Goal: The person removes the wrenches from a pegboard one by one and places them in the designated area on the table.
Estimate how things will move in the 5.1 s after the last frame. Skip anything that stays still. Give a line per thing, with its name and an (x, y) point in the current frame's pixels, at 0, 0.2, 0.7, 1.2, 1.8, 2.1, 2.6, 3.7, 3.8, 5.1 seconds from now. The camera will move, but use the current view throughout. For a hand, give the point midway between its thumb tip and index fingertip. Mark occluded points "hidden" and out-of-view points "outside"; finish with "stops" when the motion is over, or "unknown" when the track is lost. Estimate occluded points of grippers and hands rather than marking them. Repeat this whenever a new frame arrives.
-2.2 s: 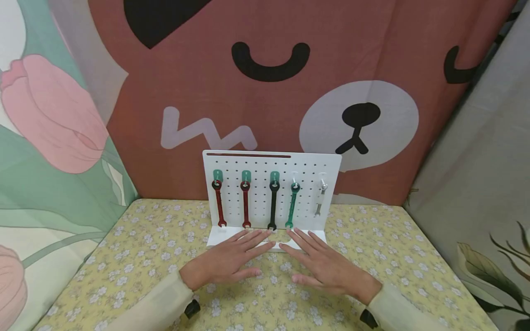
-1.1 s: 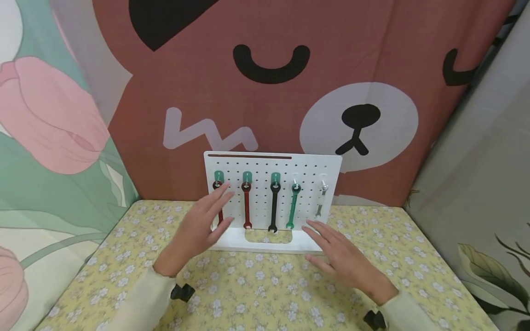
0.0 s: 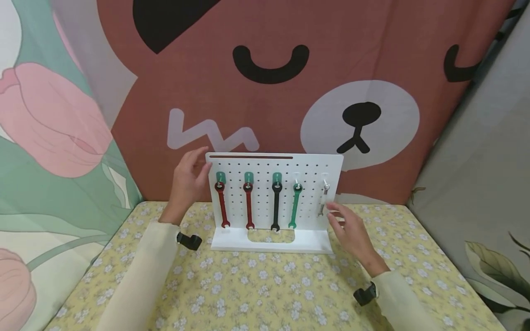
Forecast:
small silver wrench with white handle: (323, 201) (323, 201) (323, 202) (326, 205) (327, 207) (328, 207) (331, 204) (345, 217) (347, 218) (345, 244)
right hand: (330, 210) (329, 209) (325, 208) (326, 210) (329, 208) (329, 209) (332, 204) (347, 218) (350, 220) (347, 241)

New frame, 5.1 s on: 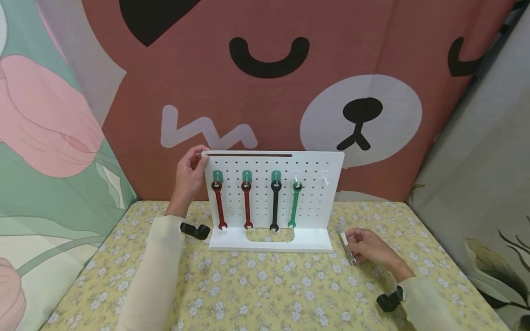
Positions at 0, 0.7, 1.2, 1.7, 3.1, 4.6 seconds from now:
right hand: (348, 240) (346, 243) (346, 245) (342, 231) (295, 214) (298, 224)

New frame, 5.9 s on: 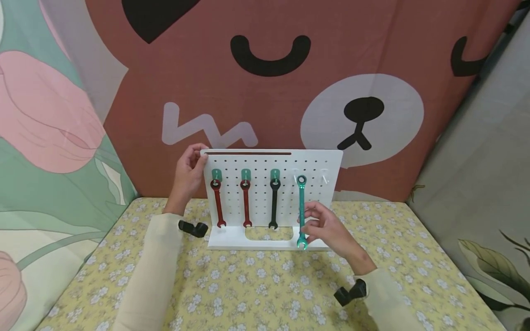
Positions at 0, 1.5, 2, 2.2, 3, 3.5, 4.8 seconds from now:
green wrench: (301, 211) (334, 240) (349, 245) (354, 245) (361, 243) stops
right hand: (303, 219) (338, 247) (353, 249) (358, 250) (365, 249) stops

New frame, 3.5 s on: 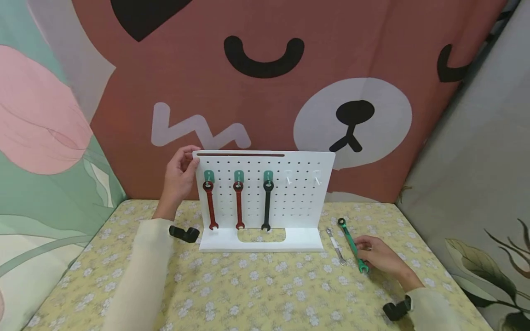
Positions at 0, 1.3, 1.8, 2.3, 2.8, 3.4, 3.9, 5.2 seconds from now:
black wrench: (267, 206) (267, 206) (267, 206) (267, 206) (267, 206) (267, 206) (267, 208) (270, 217)
right hand: (358, 247) (355, 247) (338, 235) (310, 229) (289, 224) (274, 217) (266, 217) (270, 225)

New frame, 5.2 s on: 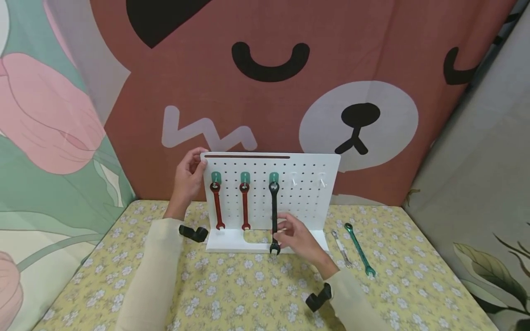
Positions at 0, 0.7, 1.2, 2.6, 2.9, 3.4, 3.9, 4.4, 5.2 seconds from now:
black wrench: (275, 218) (276, 221) (276, 220) (294, 228) (307, 234) (334, 236) (356, 235) (370, 239) (373, 245)
right hand: (275, 226) (278, 225) (277, 224) (298, 234) (310, 239) (339, 238) (361, 236) (376, 241) (379, 247)

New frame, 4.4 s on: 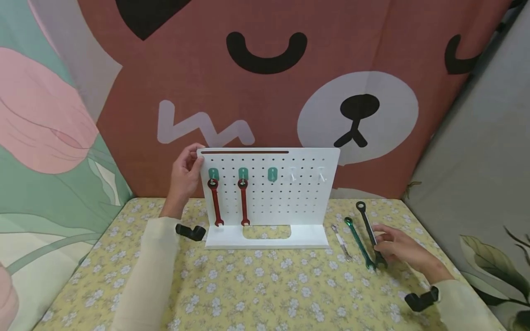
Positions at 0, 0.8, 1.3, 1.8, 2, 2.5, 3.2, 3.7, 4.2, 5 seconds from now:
right hand: (376, 236) (379, 242) (379, 244) (380, 246) (380, 245) (367, 231) (313, 222) (279, 221) (260, 214) (243, 211)

